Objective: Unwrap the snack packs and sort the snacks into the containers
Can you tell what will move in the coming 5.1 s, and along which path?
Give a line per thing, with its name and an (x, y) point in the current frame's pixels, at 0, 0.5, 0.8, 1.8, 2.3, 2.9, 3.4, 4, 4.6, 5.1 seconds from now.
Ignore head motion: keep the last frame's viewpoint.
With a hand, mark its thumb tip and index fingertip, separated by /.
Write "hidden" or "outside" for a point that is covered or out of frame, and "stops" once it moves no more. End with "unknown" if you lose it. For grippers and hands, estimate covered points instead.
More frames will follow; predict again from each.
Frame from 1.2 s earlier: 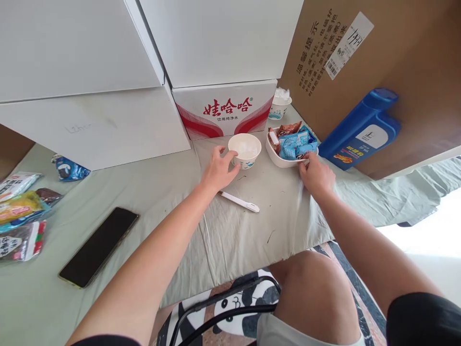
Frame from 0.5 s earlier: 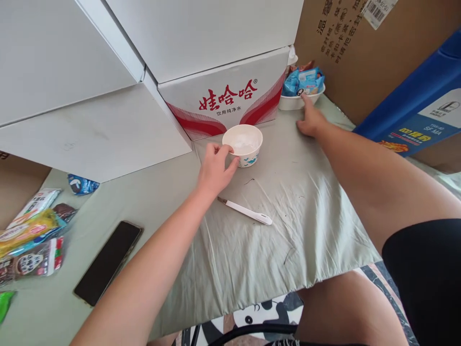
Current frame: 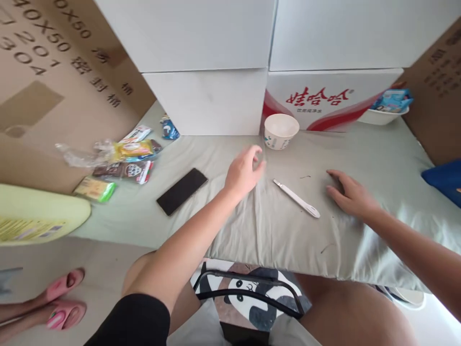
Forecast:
pink translucent ribbed bowl: hidden (140, 108) (140, 108) (104, 98) (32, 66) (391, 125) (335, 151) stops
white utility knife: (297, 199) (297, 199) (297, 199) (297, 199) (297, 199) (297, 199) (297, 199) (288, 185) (270, 195) (269, 191)
small red and clear snack pack: hidden hidden hidden hidden (175, 162) (175, 162) (175, 158) (245, 191) (247, 186) (240, 185)
bunch of clear-wrapped snacks: hidden (139, 101) (139, 101) (120, 107) (143, 130) stops
left hand: (262, 162)/(262, 158) (215, 190)/(211, 207) (187, 192)/(184, 207) (213, 196)/(218, 200) (218, 198)/(216, 206) (211, 171)/(212, 168) (183, 160)/(175, 150) (248, 193)/(244, 184) (256, 199)/(242, 174) (241, 180)/(235, 169)
right hand: (327, 185)/(325, 171) (270, 159)/(278, 141) (245, 157)/(247, 158) (113, 98)/(116, 104) (111, 32)/(97, 46) (355, 178)/(356, 173) (312, 172)/(311, 163) (284, 188)/(282, 189) (272, 188)/(268, 193) (269, 196)/(264, 184)

